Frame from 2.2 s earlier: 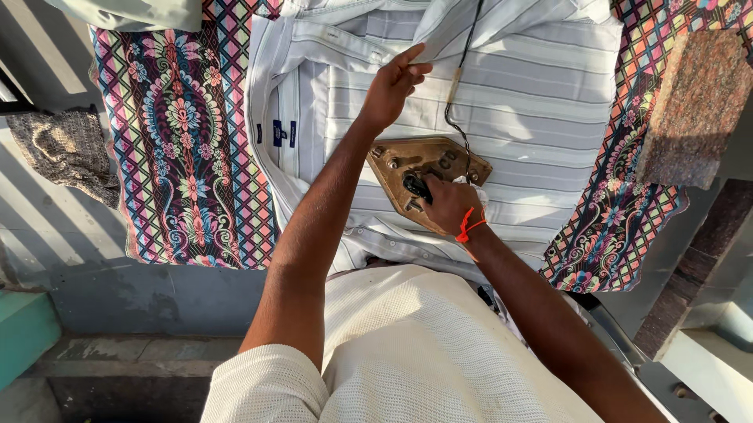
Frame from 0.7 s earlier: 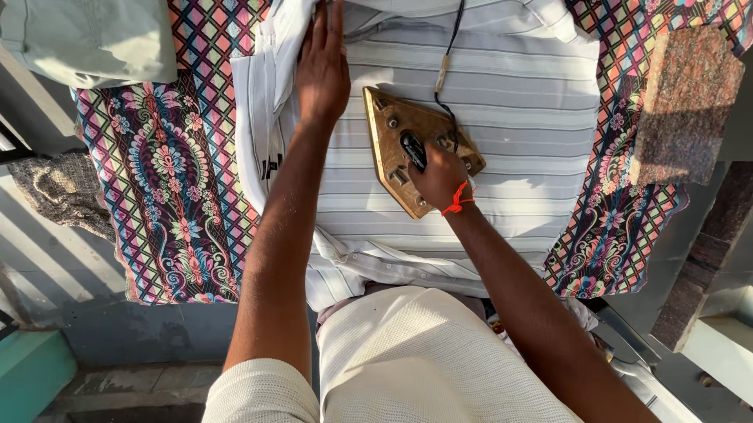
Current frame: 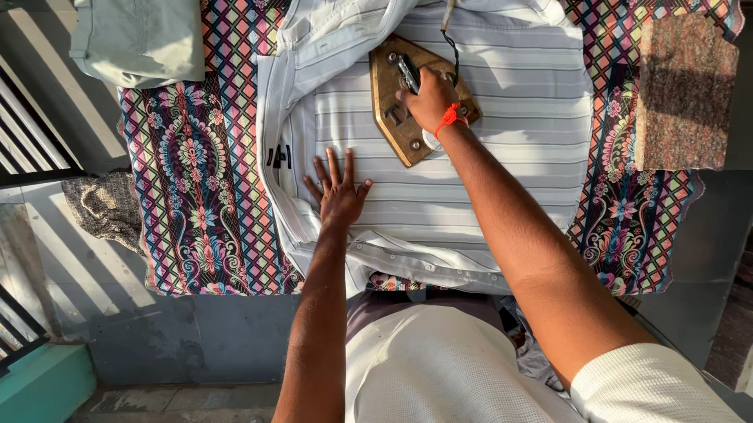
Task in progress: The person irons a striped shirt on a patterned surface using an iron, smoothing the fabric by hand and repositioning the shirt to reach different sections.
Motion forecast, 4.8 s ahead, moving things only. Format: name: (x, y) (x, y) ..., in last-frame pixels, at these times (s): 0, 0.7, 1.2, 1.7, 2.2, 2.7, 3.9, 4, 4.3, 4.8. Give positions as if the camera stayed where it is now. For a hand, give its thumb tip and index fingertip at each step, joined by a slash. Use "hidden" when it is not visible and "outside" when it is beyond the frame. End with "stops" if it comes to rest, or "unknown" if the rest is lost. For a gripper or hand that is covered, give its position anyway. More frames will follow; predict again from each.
brass iron with black handle: (420, 94) (484, 91) (500, 99) (527, 154) (545, 80) (526, 210) (350, 148) (345, 131) (333, 104) (409, 198)
grey and white striped shirt: (424, 159) (424, 159) (424, 159) (424, 159) (424, 159) (424, 158) (425, 140) (427, 141) (431, 131) (422, 145)
left hand: (371, 180)/(348, 151) (379, 186)/(348, 148) (378, 186)/(347, 145) (373, 180)/(342, 140) (370, 188)/(338, 146) (281, 208)/(266, 209) (274, 220)/(282, 232) (273, 220)/(282, 233) (271, 219)/(276, 236) (271, 225)/(276, 244)
right hand: (398, 94)/(415, 89) (470, 85)/(486, 83) (481, 98)/(500, 94) (516, 154)/(532, 154) (553, 56)/(567, 53) (526, 221)/(538, 209) (343, 144)/(358, 138) (336, 123)/(354, 121) (331, 96)/(345, 88) (404, 200)/(415, 192)

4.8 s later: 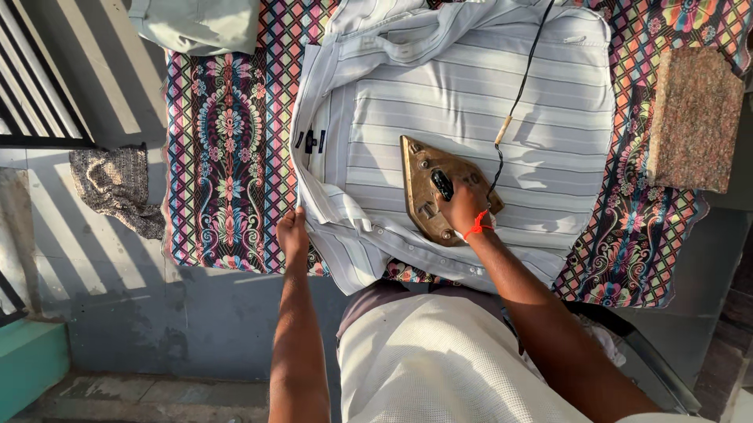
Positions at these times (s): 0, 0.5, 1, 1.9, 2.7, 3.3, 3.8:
brass iron with black handle: (445, 189) (451, 73) (469, 194) (647, 186) (654, 153) stops
grey and white striped shirt: (453, 147) (451, 151) (435, 140) (435, 140) (467, 157) (455, 160) (450, 148)
left hand: (300, 207)/(302, 227) (300, 201)/(294, 205) (413, 201)/(380, 157) (409, 202)/(372, 154) (352, 196)/(327, 194) (301, 155)/(296, 146) (343, 153)/(324, 141)
right hand: (438, 192)/(448, 186) (445, 63)/(463, 60) (471, 200)/(486, 196) (688, 176)/(693, 178) (544, 276)/(556, 280) (588, 260)/(591, 257) (582, 169)/(594, 159)

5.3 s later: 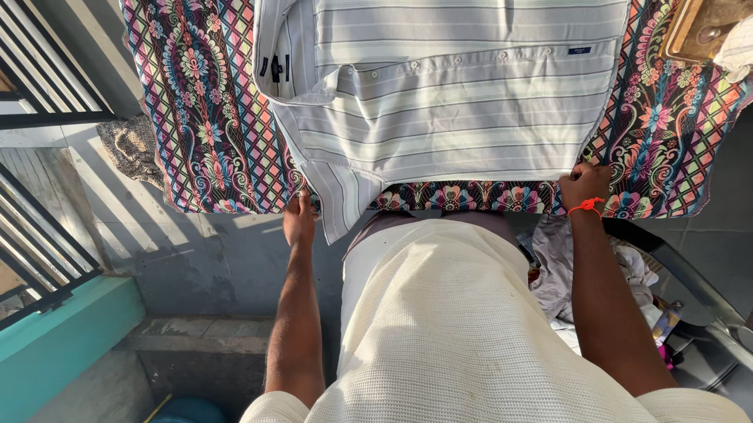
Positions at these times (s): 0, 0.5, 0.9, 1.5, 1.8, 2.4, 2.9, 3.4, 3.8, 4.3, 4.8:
brass iron with black handle: (709, 28) (709, 28) (709, 28) (709, 28) (709, 28) (709, 28) (709, 28) (709, 28) (709, 28) (709, 28) (646, 75)
grey and white striped shirt: (441, 76) (440, 75) (433, 51) (445, 53) (447, 52) (442, 52) (443, 53) (443, 53) (437, 71) (443, 67) (446, 42)
left hand: (305, 191)/(310, 202) (292, 148)/(271, 147) (309, 109)/(300, 80) (289, 71)/(274, 78) (269, 65)/(253, 71) (290, 54)/(283, 63) (349, 64)/(326, 38) (323, 133)/(291, 119) (402, 185)/(391, 165) (394, 180)/(397, 163) (421, 182)/(391, 124)
right hand: (563, 174)/(574, 176) (564, 171)/(574, 180) (579, 77)/(596, 61) (595, 60)/(609, 53) (599, 59)/(608, 57) (613, 56)/(618, 54) (544, 58)/(573, 39) (578, 125)/(612, 106) (512, 167)/(510, 161) (560, 169)/(557, 165) unknown

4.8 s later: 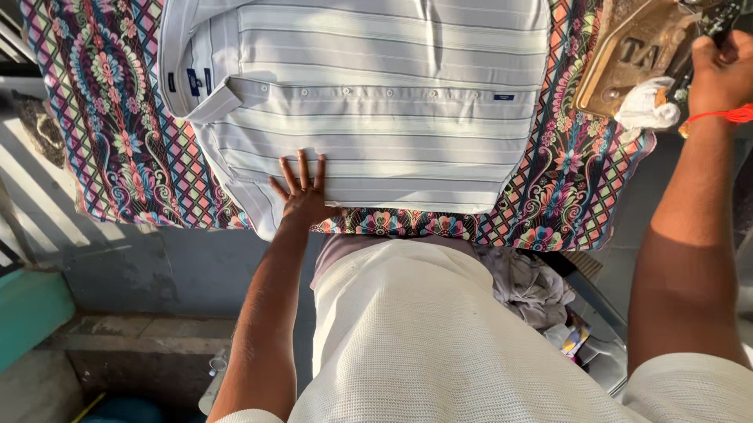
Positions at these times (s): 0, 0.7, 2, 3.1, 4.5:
brass iron with black handle: (549, 122) (491, 170) (350, 135) (310, 127) (356, 134)
grey and white striped shirt: (371, 94) (371, 94) (345, 70) (338, 64) (397, 104)
left hand: (348, 214)/(321, 155) (343, 219)/(320, 153) (227, 149)/(225, 158) (251, 161)/(241, 171) (334, 211)/(326, 197)

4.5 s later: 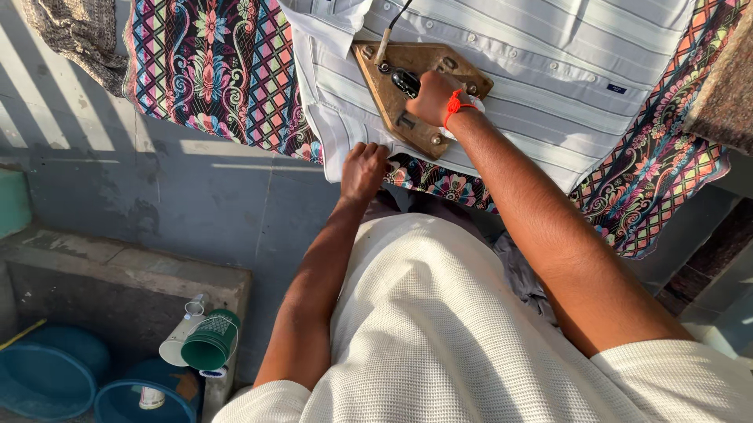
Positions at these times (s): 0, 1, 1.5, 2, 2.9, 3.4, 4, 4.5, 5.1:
brass iron with black handle: (419, 94) (470, 110) (518, 158) (522, 129) (550, 162) (561, 169) (542, 161) (465, 141) (419, 72)
grey and white striped shirt: (500, 65) (483, 67) (469, 56) (461, 58) (453, 61) (453, 61) (453, 61) (453, 61) (448, 39)
left hand: (388, 165)/(386, 148) (363, 161)/(365, 162) (365, 162)/(364, 162) (387, 164)/(375, 152) (432, 172)/(411, 124) (432, 175)/(408, 126) (388, 166)/(371, 128) (346, 134)/(321, 102) (322, 27)/(319, 16)
right hand: (416, 103)/(428, 103) (461, 115)/(469, 114) (501, 161)/(511, 170) (510, 123)/(515, 144) (536, 158)/(539, 177) (552, 164)/(552, 183) (532, 173)/(543, 168) (457, 163)/(458, 152) (406, 91)/(414, 79)

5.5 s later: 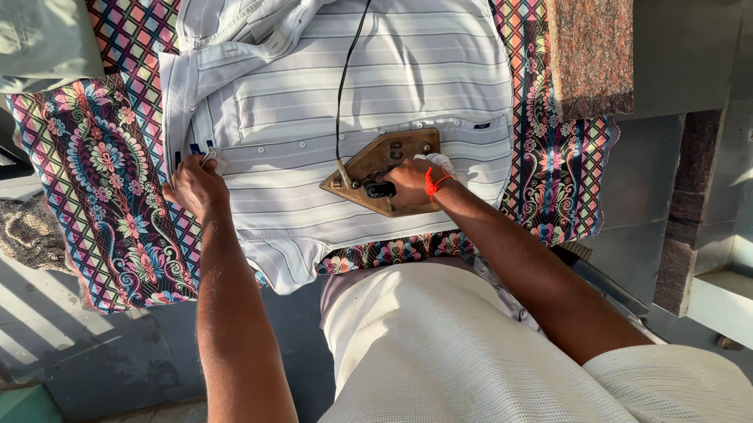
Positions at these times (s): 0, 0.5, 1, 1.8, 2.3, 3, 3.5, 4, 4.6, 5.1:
brass iron with black handle: (388, 174) (480, 166) (493, 166) (478, 177) (476, 175) (476, 189) (489, 131) (495, 125) (479, 92) hidden
grey and white striped shirt: (341, 135) (340, 125) (343, 121) (341, 124) (339, 126) (347, 128) (324, 141) (324, 141) (327, 141) (332, 134)
left hand: (209, 160)/(209, 167) (206, 154)/(205, 160) (207, 150)/(207, 158) (202, 150)/(204, 158) (205, 152)/(206, 159) (211, 152)/(210, 159) (282, 193)/(265, 175) (331, 261)/(323, 243) (299, 261)/(301, 247) (292, 264)/(291, 246)
right hand: (393, 194)/(395, 183) (478, 181)/(482, 168) (493, 180)/(501, 177) (478, 187)/(488, 190) (476, 188)/(484, 194) (479, 194)/(486, 189) (495, 128)/(501, 123) (500, 109)/(512, 95) (483, 79)/(493, 68) unknown

